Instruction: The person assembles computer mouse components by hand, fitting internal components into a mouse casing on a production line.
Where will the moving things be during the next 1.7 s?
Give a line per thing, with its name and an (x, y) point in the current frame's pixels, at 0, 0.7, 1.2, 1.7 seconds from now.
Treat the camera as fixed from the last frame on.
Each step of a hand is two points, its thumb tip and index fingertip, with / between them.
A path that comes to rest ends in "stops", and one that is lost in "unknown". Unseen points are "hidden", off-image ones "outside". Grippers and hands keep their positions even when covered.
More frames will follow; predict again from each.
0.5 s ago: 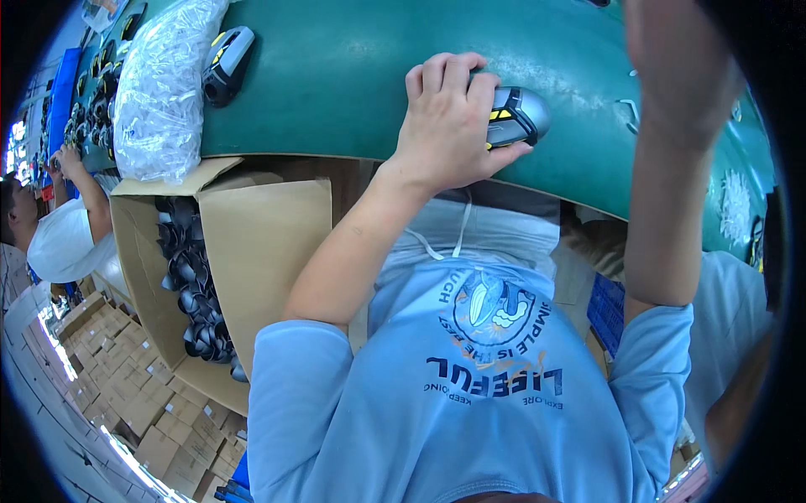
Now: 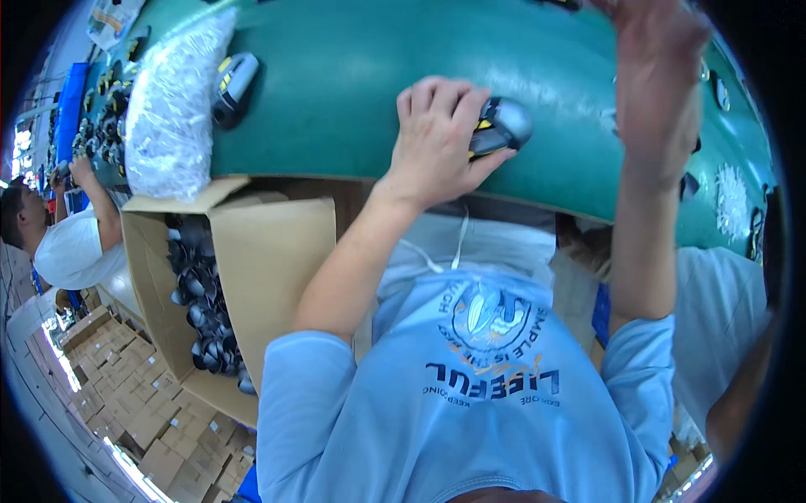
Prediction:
black and grey mouse with yellow accents: (494, 127) outside stops
black mouse casing with yellow accents: hidden outside outside (491, 98)
left hand: (506, 149)/(492, 96) outside outside (480, 113)/(487, 59)
right hand: (658, 32)/(613, 39) (548, 149)/(547, 142) (572, 172)/(575, 164) (669, 153)/(677, 143)

